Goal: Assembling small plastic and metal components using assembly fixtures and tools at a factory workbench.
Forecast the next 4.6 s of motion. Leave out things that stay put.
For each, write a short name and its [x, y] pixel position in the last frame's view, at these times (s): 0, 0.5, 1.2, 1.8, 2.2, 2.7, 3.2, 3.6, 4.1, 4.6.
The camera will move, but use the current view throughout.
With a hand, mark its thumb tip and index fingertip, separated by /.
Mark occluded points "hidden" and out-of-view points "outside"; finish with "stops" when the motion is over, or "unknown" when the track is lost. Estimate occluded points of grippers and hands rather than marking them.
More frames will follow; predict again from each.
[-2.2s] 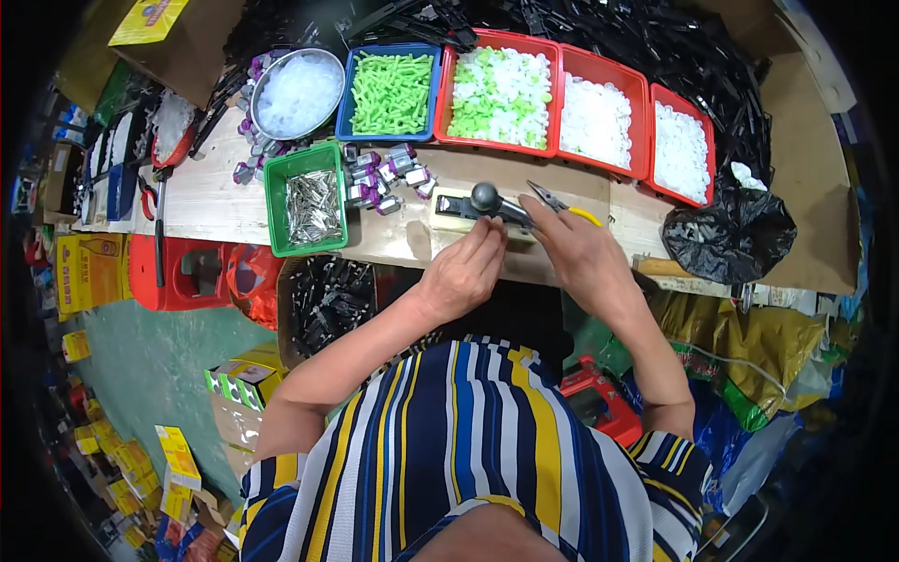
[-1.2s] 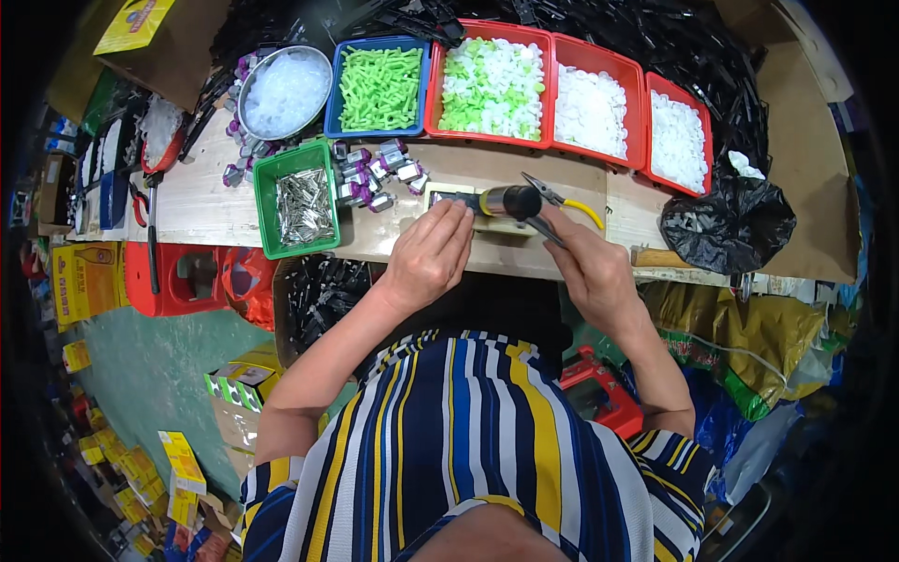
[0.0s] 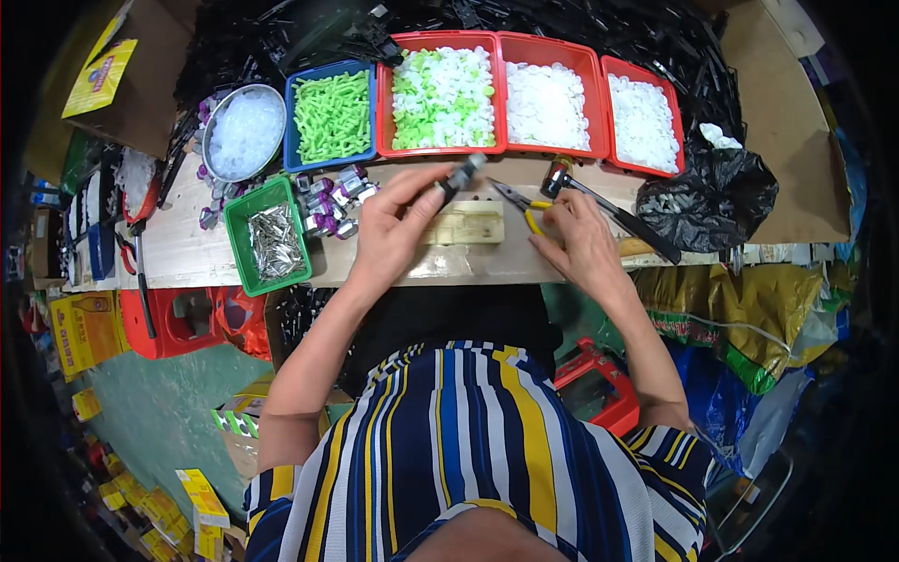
yellow-handled pliers: [528, 208] [542, 218] [519, 251] [528, 261] [511, 256] [489, 259] [503, 187] [495, 182] [492, 178] [471, 177]
assembled black plastic gearbox: [455, 181] [442, 204] [460, 240] [465, 266] [457, 255] [430, 261] hidden hidden hidden hidden
black plastic housing half: hidden hidden hidden hidden hidden hidden hidden hidden [354, 45] [440, 224]
left hand: [438, 196]/[446, 173] [441, 211]/[453, 185] [463, 244]/[464, 225] [457, 263]/[482, 269] [464, 268]/[461, 241] [439, 278]/[435, 252] [353, 338]/[344, 324] [411, 80]/[389, 77] [363, 51]/[348, 49] [414, 243]/[411, 229]
right hand: [542, 238]/[555, 222] [567, 243]/[554, 230] [540, 268]/[541, 264] [553, 276]/[546, 261] [540, 281]/[524, 254] [513, 286]/[505, 266] [522, 207]/[526, 196] [515, 208]/[517, 187] [524, 195]/[518, 175] [475, 235]/[468, 223]

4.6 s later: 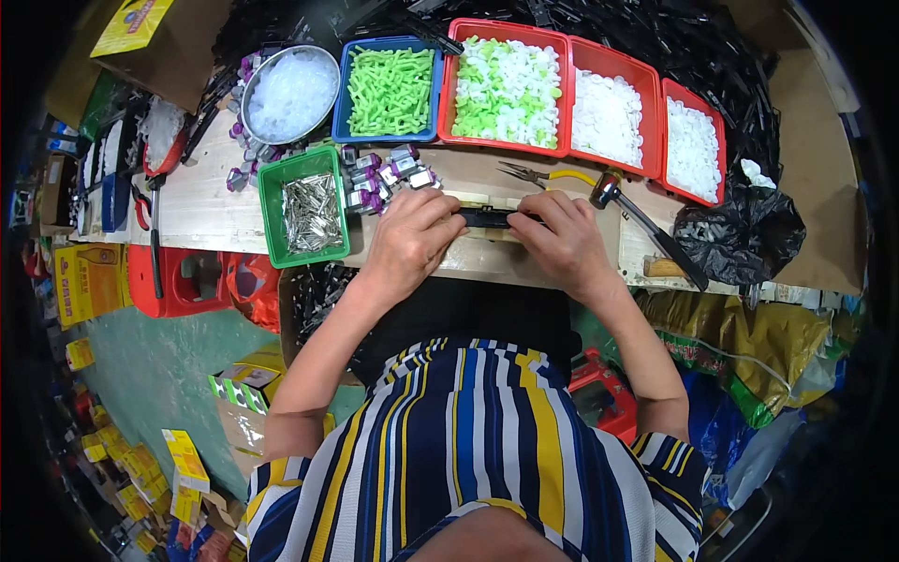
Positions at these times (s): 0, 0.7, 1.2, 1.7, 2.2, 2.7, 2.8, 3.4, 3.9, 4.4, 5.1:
small silver motor with purple cap: hidden hidden [422, 181] [443, 175] [454, 224] [459, 210] stops
left hand: [459, 234]/[459, 220] [460, 244]/[455, 212] [424, 223]/[410, 180] [433, 209]/[415, 165] [455, 231]/[458, 197] [437, 228]/[435, 198] [441, 230]/[441, 207] [453, 241]/[456, 210] [346, 219]/[341, 200] [322, 209]/[321, 204] [436, 250]/[428, 240]
right hand: [521, 235]/[517, 221] [512, 229]/[510, 215] [434, 192]/[434, 168] [449, 195]/[464, 175] [478, 233]/[471, 210] [476, 223]/[479, 204] [471, 220]/[474, 203] [476, 219]/[479, 202] [517, 119]/[519, 112] [523, 117]/[528, 114] [451, 205]/[452, 198]

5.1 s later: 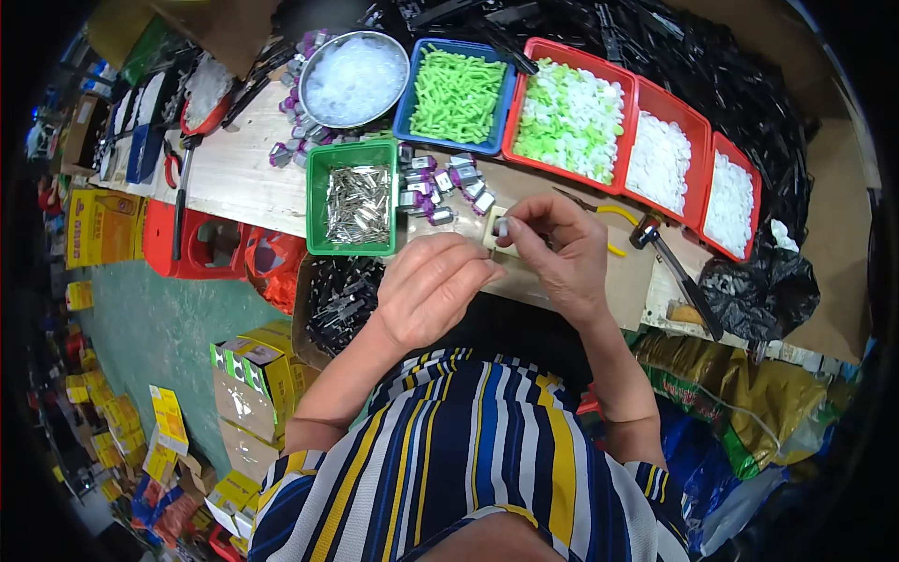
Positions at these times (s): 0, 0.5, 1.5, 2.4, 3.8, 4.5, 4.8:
small white plastic gear: [501, 228] [496, 236] [518, 268] [526, 232] stops
thin metal axle: [492, 254] [492, 253] [526, 262] hidden hidden hidden hidden
left hand: [489, 266]/[486, 256] [485, 276]/[490, 257] [526, 281]/[517, 265] [515, 272]/[514, 228] [515, 272]/[528, 243] [497, 257]/[504, 228] [362, 209]/[357, 192]
right hand: [508, 223]/[509, 216] [499, 236]/[503, 228] [544, 260]/[545, 249] [542, 240]/[544, 233] [545, 237]/[546, 227] [661, 166]/[661, 156] [649, 166]/[649, 154]

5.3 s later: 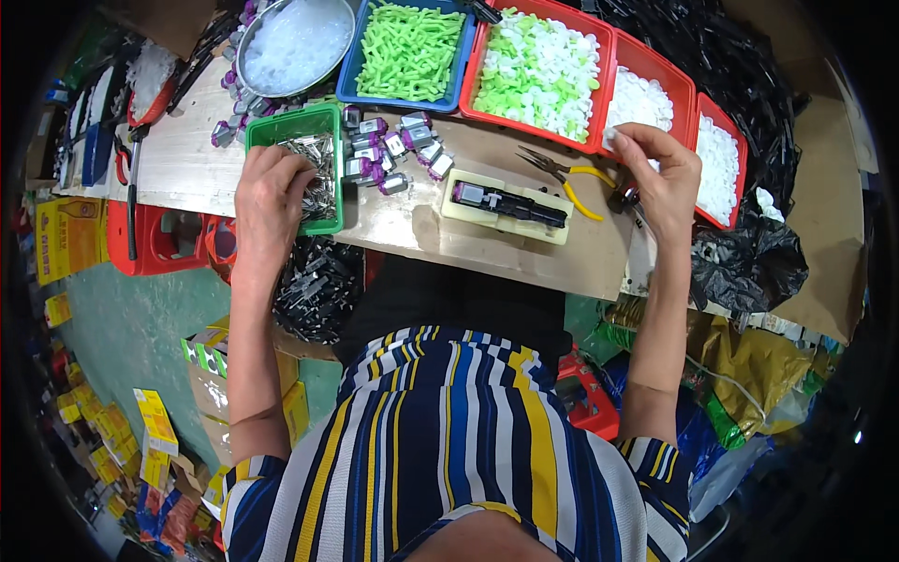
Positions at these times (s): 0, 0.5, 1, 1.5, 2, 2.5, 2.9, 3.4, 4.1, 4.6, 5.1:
small white plastic gear: [611, 136] [526, 166] [440, 205] [444, 208] [464, 230] [512, 211] [501, 211] stops
thin metal axle: hidden [314, 160] [433, 217] [439, 213] [463, 224] hidden hidden hidden hidden hidden hidden
left hand: [304, 173]/[301, 165] [317, 165]/[305, 167] [437, 220]/[421, 213] [441, 210]/[422, 205] [458, 204]/[462, 209] [465, 220]/[456, 205] [485, 244]/[501, 222] [476, 241]/[502, 217] [478, 243]/[496, 213] [435, 220]/[448, 202] [316, 167]/[313, 159]
right hand: [620, 138]/[619, 129] [533, 170]/[533, 166] [451, 206]/[452, 203] [461, 219]/[459, 210] [475, 228]/[471, 212] [517, 213]/[520, 206] [514, 210]/[517, 203] [518, 209]/[521, 202] [519, 215]/[521, 199] [648, 181]/[648, 171] [708, 166]/[707, 159]

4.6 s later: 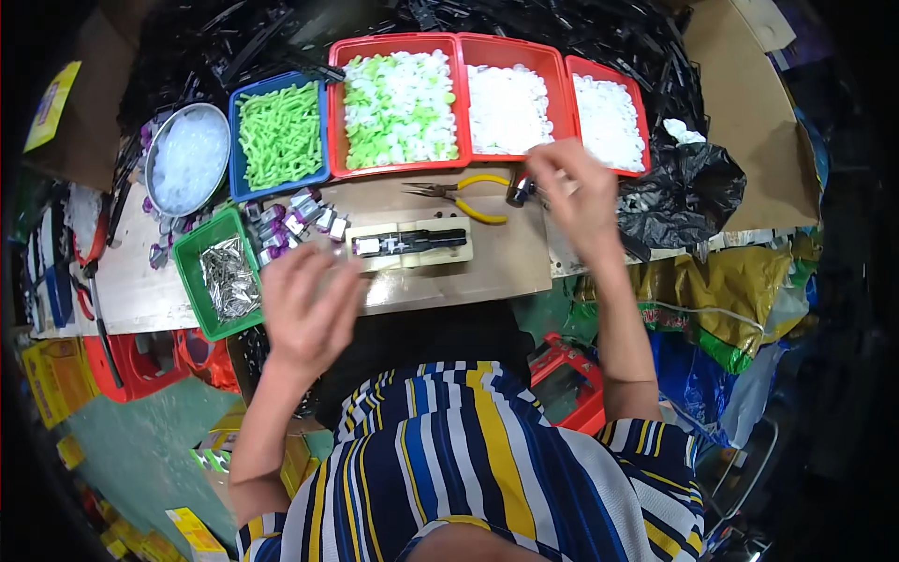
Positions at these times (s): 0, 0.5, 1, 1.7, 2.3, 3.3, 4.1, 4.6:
small white plastic gear: hidden hidden [568, 131] [428, 241] [417, 243] [419, 238] [413, 257] [423, 262]
left hand: [350, 278]/[351, 260] [242, 261]/[238, 254] [244, 257]/[247, 256] [417, 259]/[401, 247] [407, 258]/[389, 247] [409, 254]/[389, 242] [414, 271]/[412, 232] [427, 272]/[428, 244]
right hand: [541, 165]/[538, 155] [610, 122]/[607, 116] [573, 126]/[565, 126] [433, 233]/[426, 232] [424, 238]/[414, 236] [423, 230]/[416, 233] [428, 267]/[425, 255] [439, 267]/[438, 258]

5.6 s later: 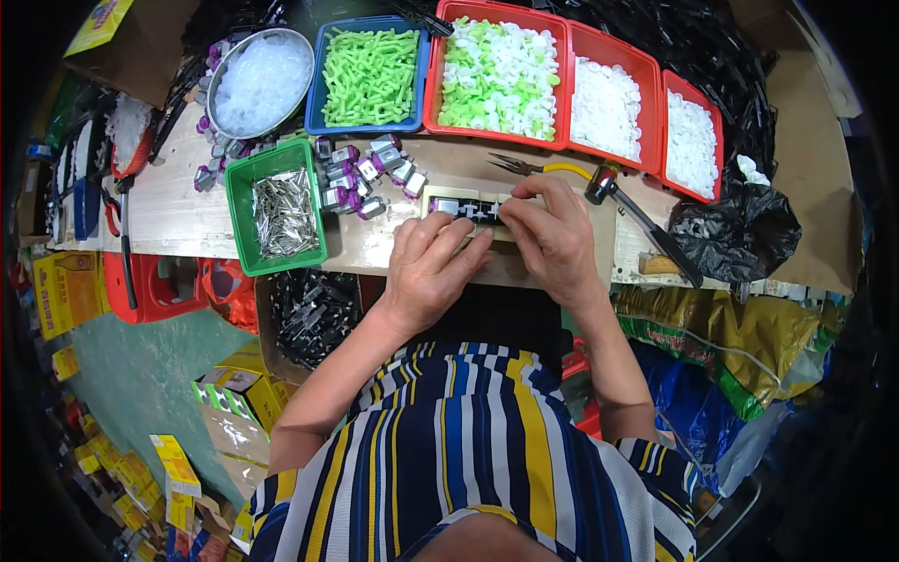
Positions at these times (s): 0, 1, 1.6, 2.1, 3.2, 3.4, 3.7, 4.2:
small gray plastic piece: hidden hidden hidden hidden [702, 224] [709, 225] [691, 212] [707, 201]
left hand: [482, 259]/[488, 234] [486, 250]/[492, 223] [482, 248]/[487, 223] [460, 251]/[476, 230] [465, 234]/[477, 216] [466, 234]/[481, 216] [422, 236]/[439, 214] [286, 198]/[277, 182]
right hand: [509, 222]/[509, 209] [510, 219]/[508, 203] [508, 223]/[501, 204] [499, 244]/[491, 226] [708, 230]/[712, 228] [718, 237]/[717, 232] [702, 225]/[699, 222] [718, 213]/[715, 207]

